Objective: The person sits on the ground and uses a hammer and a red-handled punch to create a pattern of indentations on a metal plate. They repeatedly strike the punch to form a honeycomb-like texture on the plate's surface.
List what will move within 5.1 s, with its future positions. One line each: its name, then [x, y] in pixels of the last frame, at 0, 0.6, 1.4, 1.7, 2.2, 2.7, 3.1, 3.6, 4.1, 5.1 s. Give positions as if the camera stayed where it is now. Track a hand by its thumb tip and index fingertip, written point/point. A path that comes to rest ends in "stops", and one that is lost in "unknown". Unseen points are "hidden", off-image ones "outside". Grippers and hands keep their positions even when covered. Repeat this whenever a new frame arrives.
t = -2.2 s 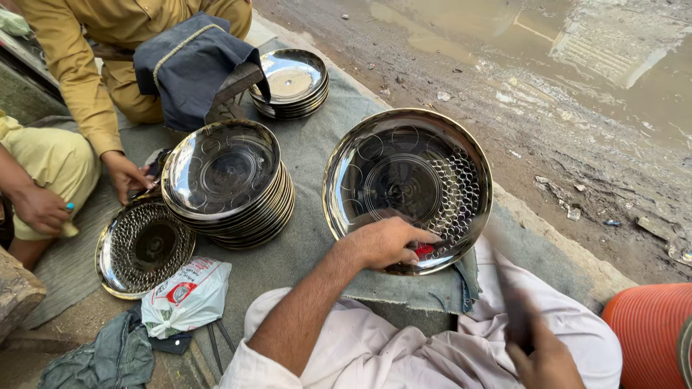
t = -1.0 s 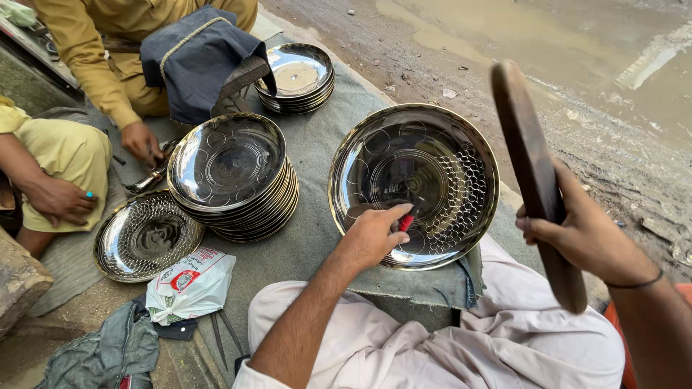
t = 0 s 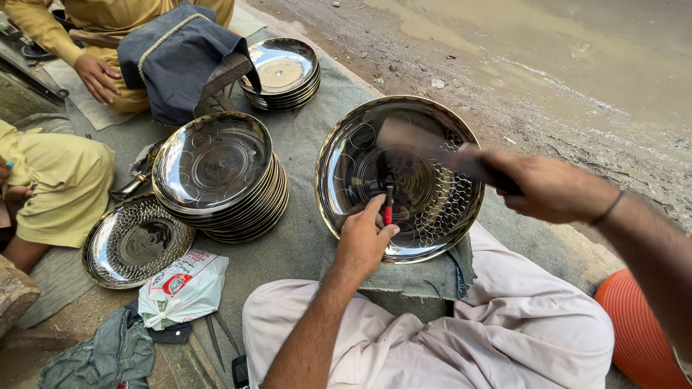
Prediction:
wooden bar mallet: [481, 169] [446, 131] [545, 276] [557, 293] [468, 162] [427, 120] [495, 167] [528, 180] [480, 153] [550, 243]
red-handled punch: [388, 211] [377, 212] [428, 238] [405, 214] [388, 211] [380, 215] [395, 212] [392, 212] [381, 218] [425, 223]
left hand: [397, 230]/[383, 198] [391, 224]/[372, 199] [426, 254]/[443, 224] [415, 232]/[407, 195] [400, 229]/[382, 198] [395, 226]/[375, 208] [407, 228]/[392, 201] [404, 229]/[386, 202] [399, 227]/[382, 222] [428, 236]/[425, 204]
right hand: [506, 186]/[473, 163] [463, 153]/[429, 117] [524, 305]/[555, 249] [530, 311]/[569, 273] [496, 183]/[449, 149] [446, 148]/[394, 92] [476, 166]/[441, 139] [543, 187]/[499, 158] [481, 152]/[432, 149] [547, 276]/[536, 204]

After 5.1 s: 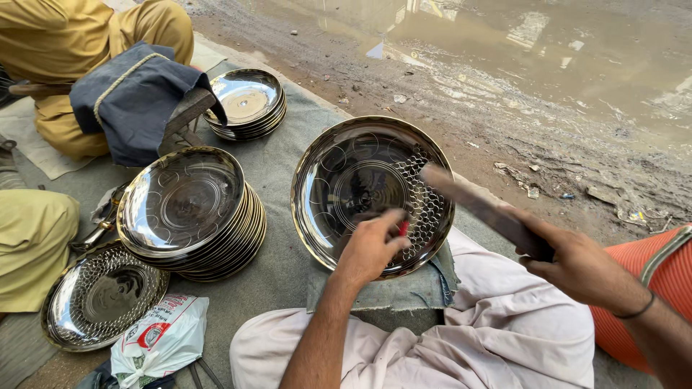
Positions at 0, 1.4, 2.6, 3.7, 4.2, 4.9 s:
wooden bar mallet: [519, 232] [512, 294] [524, 257] hidden [501, 299] [544, 297]
red-handled punch: [403, 227] [425, 240] [411, 208] [414, 218] [425, 250] [423, 229]
partly patterned metal plate: [373, 197] [377, 186] [386, 186] [384, 182] [380, 187] [381, 187]
left hand: [407, 239]/[401, 209] [419, 253]/[436, 229] [420, 227]/[413, 198] [415, 238]/[415, 203] [418, 262]/[442, 240] [419, 246]/[433, 216]
right hand: [521, 263]/[502, 197] [515, 323]/[534, 271] [527, 286]/[523, 224] unknown

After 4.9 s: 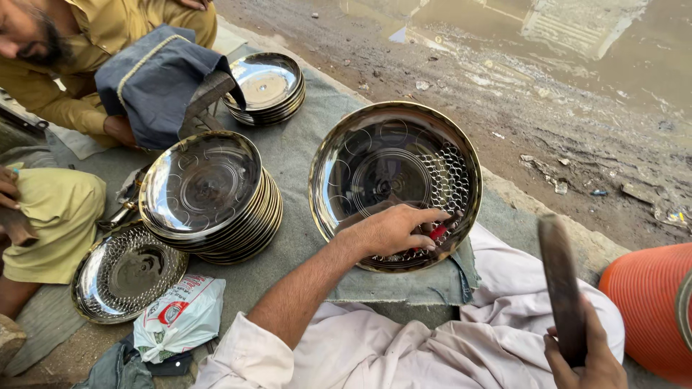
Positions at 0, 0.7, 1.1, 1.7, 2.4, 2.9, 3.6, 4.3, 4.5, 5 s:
wooden bar mallet: [567, 308] [526, 275] [523, 234] [450, 144] [542, 285] [566, 280] [527, 195] [519, 176] [528, 217] [549, 298]
red-handled punch: [438, 231] [437, 234] [405, 211] [392, 212] [435, 234] [431, 229] [389, 213] [400, 213] [414, 216] [425, 222]
left hand: [433, 249]/[449, 218] [429, 249]/[448, 222] [410, 227]/[403, 199] [405, 224]/[392, 207] [426, 249]/[443, 223] [428, 242]/[445, 212] [402, 222]/[384, 199] [408, 222]/[392, 194] [416, 229]/[415, 196] [420, 235]/[442, 204]
right hand: [547, 341]/[585, 301] [528, 310]/[556, 250] [535, 270]/[523, 212] [505, 170]/[452, 138] [536, 321]/[551, 255] [539, 307]/[568, 256] [514, 197]/[473, 161] [527, 188]/[500, 142] [537, 236]/[524, 173] [528, 324]/[560, 279]

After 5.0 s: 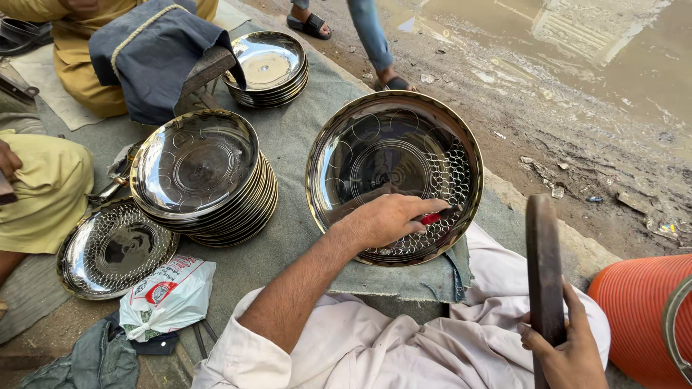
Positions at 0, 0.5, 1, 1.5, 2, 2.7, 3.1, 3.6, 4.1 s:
wooden bar mallet: [546, 303] [535, 223] [480, 182] [487, 158] [563, 213] [534, 263] [504, 167] [545, 176] [473, 216]
red-handled punch: [430, 218] [422, 212] [380, 202] [391, 196] [424, 206] [422, 212] [399, 194] [402, 199] [385, 185]
left hand: [424, 231]/[449, 201] [421, 226]/[430, 193] [393, 212]/[373, 190] [400, 208]/[385, 183] [420, 223]/[431, 190] [416, 223]/[434, 197] [405, 211]/[396, 181] [406, 216]/[399, 183] [398, 201]/[387, 174]
right hand: [523, 326]/[558, 284] [534, 263]/[533, 198] [526, 194]/[480, 159] [507, 161]/[464, 131] [536, 266]/[545, 205] [522, 293]/[549, 240] [525, 204]/[494, 154] [525, 222]/[549, 151] [455, 229]/[487, 183]

